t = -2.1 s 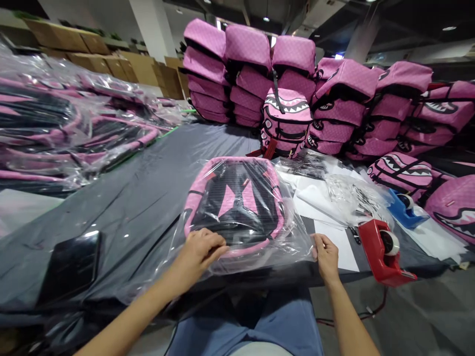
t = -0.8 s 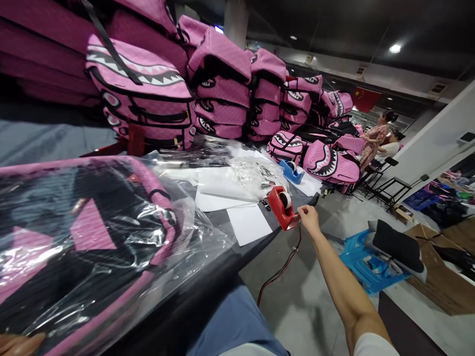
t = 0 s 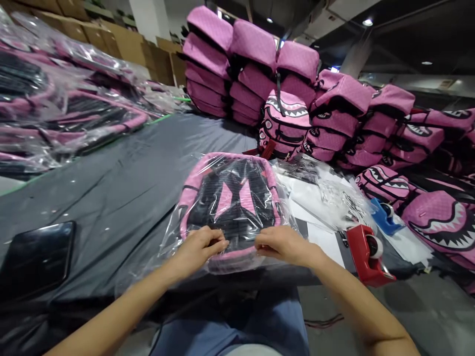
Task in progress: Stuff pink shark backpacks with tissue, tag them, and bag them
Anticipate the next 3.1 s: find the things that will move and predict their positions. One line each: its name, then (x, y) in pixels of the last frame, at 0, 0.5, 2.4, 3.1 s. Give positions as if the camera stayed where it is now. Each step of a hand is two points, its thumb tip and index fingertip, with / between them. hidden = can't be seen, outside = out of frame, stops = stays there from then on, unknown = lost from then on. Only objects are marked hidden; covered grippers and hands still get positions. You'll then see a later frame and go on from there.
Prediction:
left hand: (230, 241)/(216, 254) (231, 240)/(218, 254) (197, 241)/(188, 247) (194, 242)/(188, 247)
right hand: (255, 252)/(260, 255) (261, 237)/(268, 235) (342, 262)/(348, 278) (221, 228)/(224, 220)

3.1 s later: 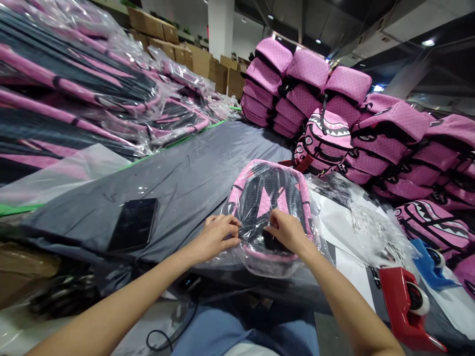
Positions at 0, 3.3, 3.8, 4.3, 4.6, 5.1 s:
pink shark backpack: (327, 133) (269, 207) (271, 209) stops
white tissue sheet: hidden (364, 283) (364, 283) (362, 282) (355, 280) (345, 295)
left hand: (239, 241)/(233, 244) (265, 298)/(275, 273) unknown
right hand: (261, 234)/(265, 227) (254, 292)/(261, 282) (341, 276)/(344, 275) (346, 274)/(347, 279) (342, 281)/(337, 289) (316, 297)/(313, 281)

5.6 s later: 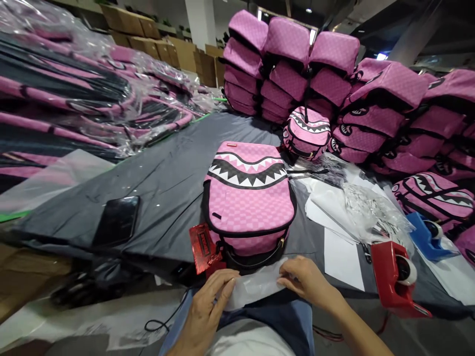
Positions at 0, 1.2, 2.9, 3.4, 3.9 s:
pink shark backpack: (249, 198) (249, 198) (248, 199) (247, 195) (250, 188)
white tissue sheet: (256, 285) (248, 268) (258, 264) (258, 261) (257, 232)
left hand: (233, 285)/(239, 283) (244, 273)/(256, 269) (238, 269)/(244, 269) (230, 255)/(241, 257) (225, 214)/(242, 213)
right hand: (276, 282)/(280, 286) (290, 262)/(291, 268) (270, 260)/(274, 259) (270, 265)/(275, 251) (279, 229)/(282, 223)

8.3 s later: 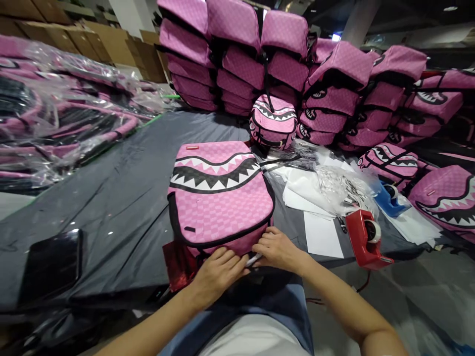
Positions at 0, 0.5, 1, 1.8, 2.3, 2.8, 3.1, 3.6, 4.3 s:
pink shark backpack: (220, 198) (220, 198) (226, 198) (222, 197) (227, 198) stops
white tissue sheet: (252, 260) (248, 256) (257, 253) (262, 245) (263, 243) stops
left hand: (243, 265)/(246, 260) (242, 266)/(245, 244) (245, 262)/(251, 256) (256, 256)/(257, 259) unknown
right hand: (250, 265)/(254, 252) (252, 246)/(253, 243) (255, 255)/(258, 250) (324, 245)/(323, 236) (379, 245)/(379, 256) (362, 256)/(361, 271) (274, 265)/(273, 269) (257, 257)/(258, 257) (266, 259)/(260, 250)

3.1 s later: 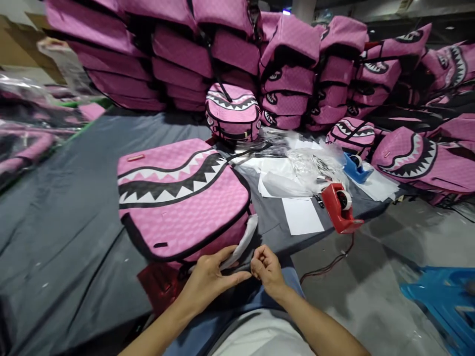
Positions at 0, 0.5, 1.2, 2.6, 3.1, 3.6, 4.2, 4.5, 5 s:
pink shark backpack: (184, 203) (184, 203) (184, 203) (174, 212) (156, 221) (135, 232) stops
white tissue sheet: (243, 242) (246, 239) (245, 239) (135, 322) stops
white tissue sheet: (302, 216) (302, 216) (302, 216) (302, 216) (301, 214) (298, 215) (268, 274) (259, 278) (256, 274)
black and white hang tag: hidden hidden hidden (235, 277) (235, 277) (235, 277) (235, 277) (240, 274) (247, 270)
left hand: (250, 272)/(245, 252) (240, 257)/(245, 249) (239, 255)/(243, 247) unknown
right hand: (254, 259)/(257, 262) (238, 256)/(240, 255) (245, 256)/(238, 248) (109, 305)/(113, 284) (299, 225)/(304, 226) (300, 217)/(302, 220) (271, 252)/(273, 250) (256, 248)/(258, 253) (246, 247)/(252, 254)

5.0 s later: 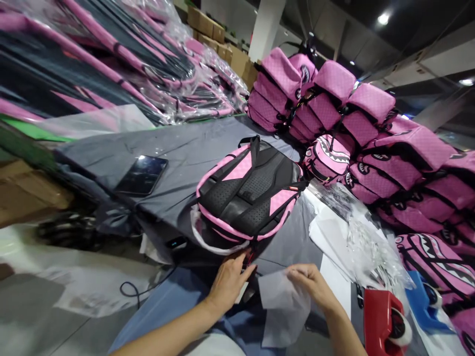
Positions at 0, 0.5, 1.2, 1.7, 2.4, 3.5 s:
white tissue sheet: (284, 307) (273, 289) (265, 291) (271, 291) (246, 265) (247, 268)
black and white hang tag: (243, 290) (255, 291) (252, 278) hidden hidden hidden
left hand: (253, 264)/(253, 252) (258, 279)/(263, 272) (252, 253)/(252, 253) unknown
right hand: (289, 271)/(283, 282) (263, 240)/(268, 253) (257, 245)/(260, 253) (270, 241)/(268, 248) (256, 259)/(251, 246) (254, 252)/(249, 257)

